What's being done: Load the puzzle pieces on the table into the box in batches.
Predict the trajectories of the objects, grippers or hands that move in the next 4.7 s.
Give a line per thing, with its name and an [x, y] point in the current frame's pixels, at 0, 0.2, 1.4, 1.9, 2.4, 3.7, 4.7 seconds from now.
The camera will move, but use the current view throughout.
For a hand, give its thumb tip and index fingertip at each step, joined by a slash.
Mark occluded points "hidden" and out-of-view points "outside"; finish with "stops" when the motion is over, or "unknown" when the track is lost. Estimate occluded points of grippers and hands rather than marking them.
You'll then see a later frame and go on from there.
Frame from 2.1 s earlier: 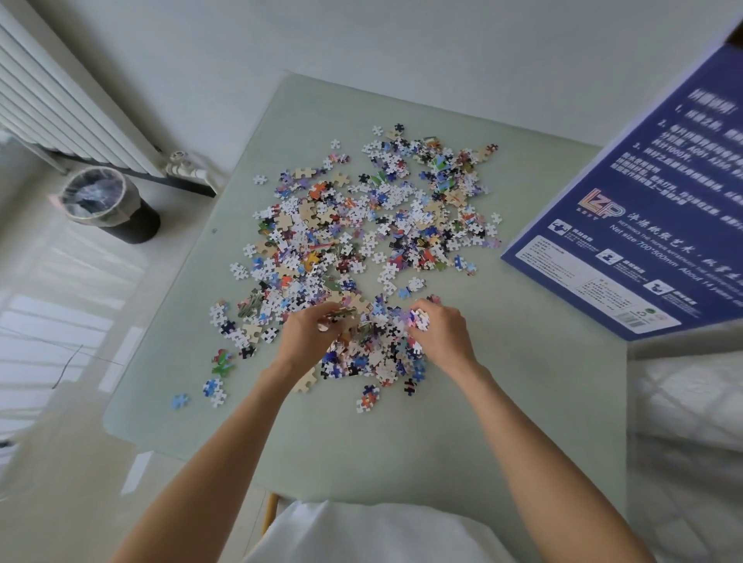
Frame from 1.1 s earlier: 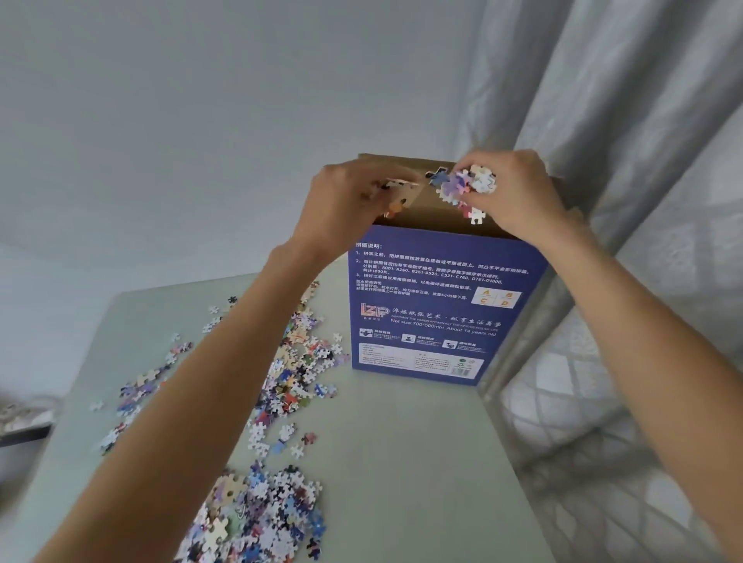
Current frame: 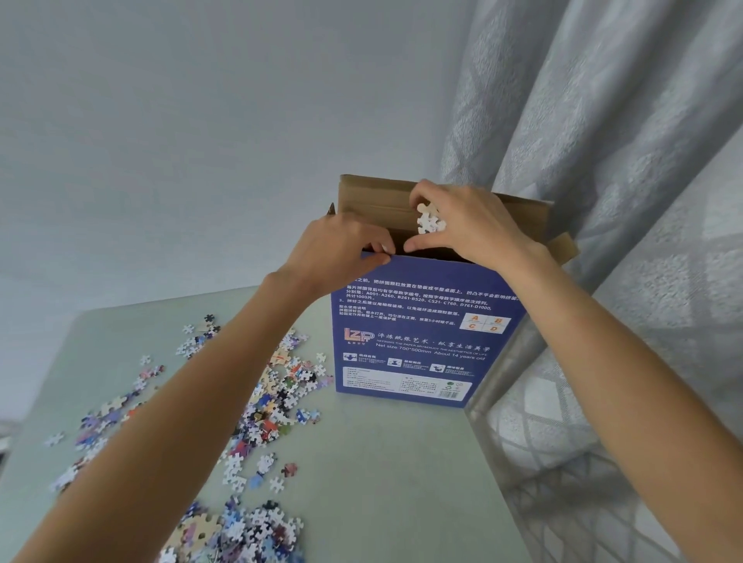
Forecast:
pile of loose puzzle pieces: [246, 447] [246, 447] [188, 457] [195, 472] [213, 475] stops
handful of puzzle pieces: hidden hidden hidden hidden [194, 542] [222, 402] [411, 234]
handful of puzzle pieces: hidden hidden hidden hidden [227, 523] [328, 346] hidden
left hand: [385, 251]/[393, 250] [387, 252]/[387, 244] [220, 495]/[202, 458] outside/[197, 506] [201, 548]/[198, 523] [237, 405]/[244, 382] [409, 234]/[417, 217]
right hand: [398, 247]/[416, 205] [402, 232]/[411, 217] [264, 420]/[286, 387] outside/[226, 484] [219, 543]/[221, 505] [318, 351]/[315, 333] [453, 242]/[446, 236]

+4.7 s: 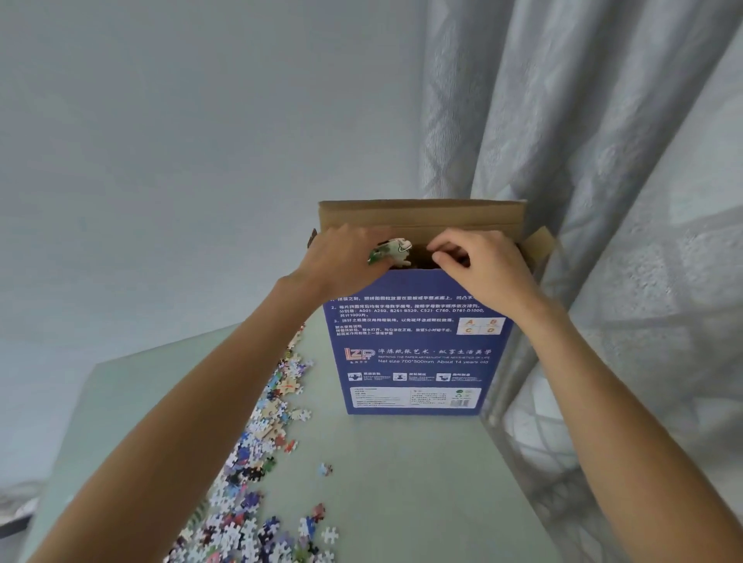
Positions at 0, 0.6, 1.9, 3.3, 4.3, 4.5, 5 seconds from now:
pile of loose puzzle pieces: [244, 488] [244, 488] [253, 536] outside outside outside [242, 554]
left hand: [390, 252]/[397, 234] [370, 273]/[369, 275] [177, 433]/[162, 419] [212, 430]/[215, 408] outside/[239, 522] outside/[244, 521] outside/[231, 537]
right hand: [434, 254]/[427, 248] [401, 259]/[392, 251] [256, 368]/[260, 350] [229, 428]/[220, 418] outside/[252, 511] outside/[274, 523] [275, 559]/[271, 528]

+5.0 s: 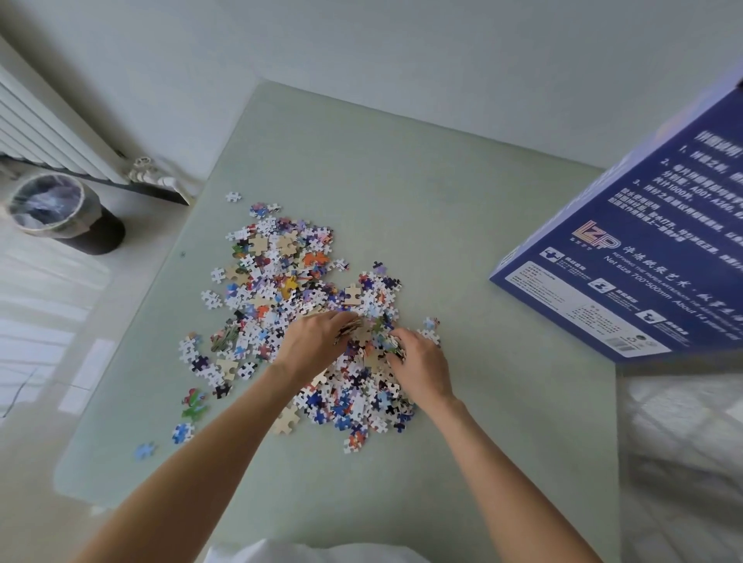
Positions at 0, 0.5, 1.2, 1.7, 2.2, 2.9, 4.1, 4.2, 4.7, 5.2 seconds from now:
handful of puzzle pieces: [351, 327] [336, 327] outside outside outside hidden hidden hidden hidden hidden
handful of puzzle pieces: [392, 342] [417, 348] outside outside hidden hidden hidden hidden hidden hidden
handful of puzzle pieces: hidden hidden hidden hidden hidden hidden [322, 359] [316, 358] [322, 361] [562, 297]
handful of puzzle pieces: hidden hidden hidden hidden hidden hidden [392, 364] [399, 363] [419, 372] outside
left hand: [349, 336]/[357, 313] [339, 332]/[343, 311] [740, 176]/outside outside outside [705, 211]/[703, 203] [321, 368]/[325, 335] [316, 365]/[320, 336] [327, 368]/[329, 346] [563, 304]/[581, 288]
right hand: [386, 351]/[390, 327] [412, 353]/[415, 330] outside outside outside outside/[742, 230] [389, 367]/[397, 345] [392, 367]/[402, 347] [413, 379]/[428, 370] outside

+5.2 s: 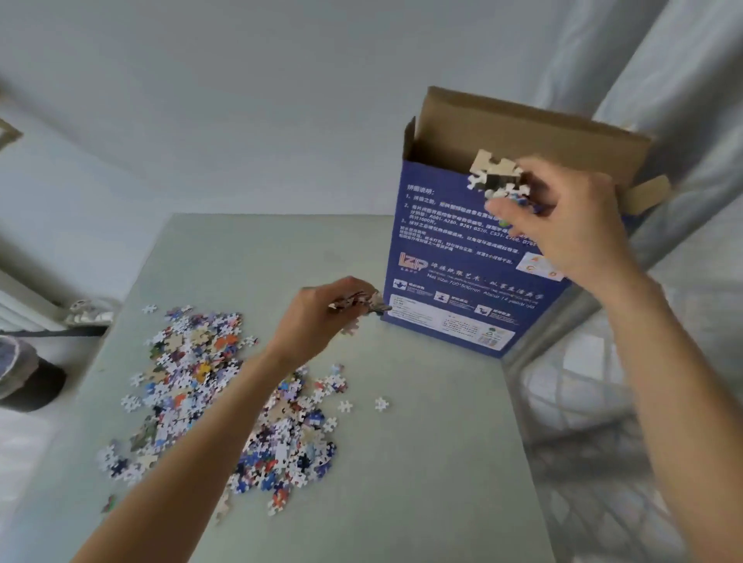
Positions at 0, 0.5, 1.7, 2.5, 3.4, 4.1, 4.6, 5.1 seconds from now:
pile of loose puzzle pieces: [215, 389] [215, 389] [215, 389] [229, 395] [259, 408] stops
handful of puzzle pieces: [361, 304] [483, 142] hidden hidden hidden hidden hidden hidden
handful of puzzle pieces: [499, 182] [526, 167] hidden hidden hidden hidden hidden hidden
handful of puzzle pieces: hidden hidden hidden hidden [246, 416] [243, 436] [234, 427] [387, 226]
handful of puzzle pieces: hidden hidden hidden hidden [292, 393] [288, 397] [318, 398] [457, 211]
left hand: [363, 309]/[371, 294] [481, 137]/[498, 128] [377, 273]/[386, 270] [272, 441]/[234, 405] [253, 418]/[242, 394] [246, 442]/[244, 422] [247, 431]/[249, 413] [402, 236]/[406, 218]
right hand: [483, 199]/[497, 175] [514, 169]/[519, 154] [430, 286]/[426, 272] [294, 420]/[278, 391] [288, 394]/[286, 383] [284, 400]/[281, 389] [309, 407]/[308, 390] [450, 211]/[451, 194]

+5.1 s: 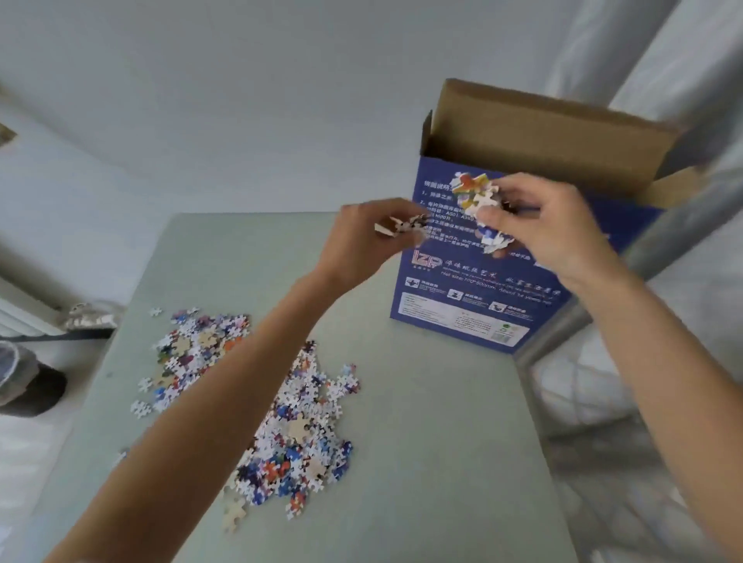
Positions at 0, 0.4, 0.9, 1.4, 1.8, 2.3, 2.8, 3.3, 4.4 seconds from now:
pile of loose puzzle pieces: [273, 418] [273, 418] [273, 418] [273, 418] [273, 418] [273, 418] [242, 406] [249, 403] [249, 403]
handful of puzzle pieces: [406, 225] [490, 149] hidden hidden hidden hidden hidden hidden hidden
handful of puzzle pieces: [482, 209] [565, 132] [520, 164] hidden hidden hidden hidden hidden hidden
handful of puzzle pieces: hidden hidden hidden hidden hidden hidden hidden [274, 419] [255, 413]
handful of puzzle pieces: hidden hidden hidden hidden hidden hidden hidden [313, 406] [335, 400]
left hand: [422, 236]/[426, 217] [484, 149]/[495, 145] [482, 173]/[493, 169] [478, 181]/[484, 172] [467, 209]/[482, 172] [296, 372]/[290, 341] [296, 453]/[274, 393] [284, 435]/[280, 399] [261, 417]/[260, 399]
right hand: [474, 209]/[476, 191] [561, 133]/[564, 112] [522, 158]/[506, 150] [524, 157]/[509, 158] [514, 158]/[500, 154] [354, 384]/[351, 354] [290, 435]/[306, 392] [311, 410]/[311, 398] [326, 402]/[328, 396]

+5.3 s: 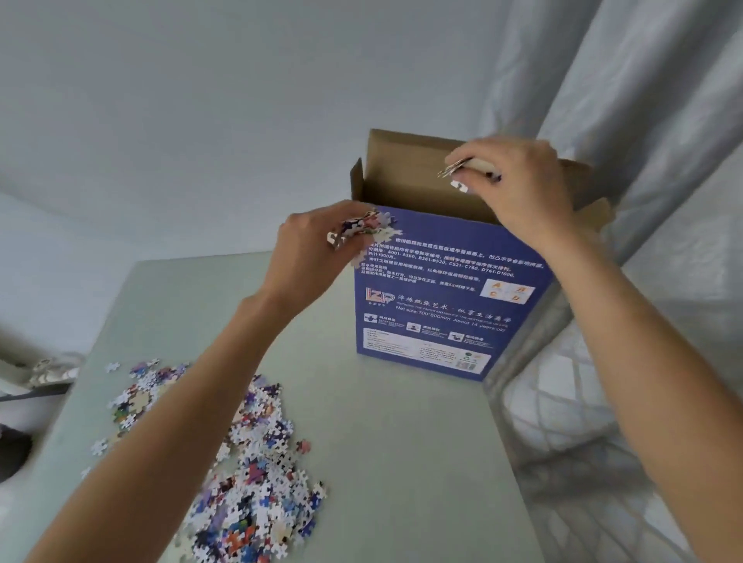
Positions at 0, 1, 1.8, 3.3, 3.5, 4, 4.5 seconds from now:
handful of puzzle pieces: hidden hidden hidden [207, 552] [194, 558] [218, 504] [230, 509]
handful of puzzle pieces: hidden hidden hidden [258, 499] [256, 499] [273, 473] [284, 459]
left hand: [369, 236]/[370, 214] [430, 200]/[439, 189] [256, 431]/[261, 414] outside/[206, 537] [208, 559]/[202, 536] [231, 506]/[221, 481] [248, 520]/[220, 475]
right hand: [454, 172]/[449, 163] [472, 198]/[455, 196] [318, 430]/[301, 427] [250, 517]/[255, 483] [250, 513]/[255, 486] [264, 484]/[274, 462] [271, 469]/[286, 447]

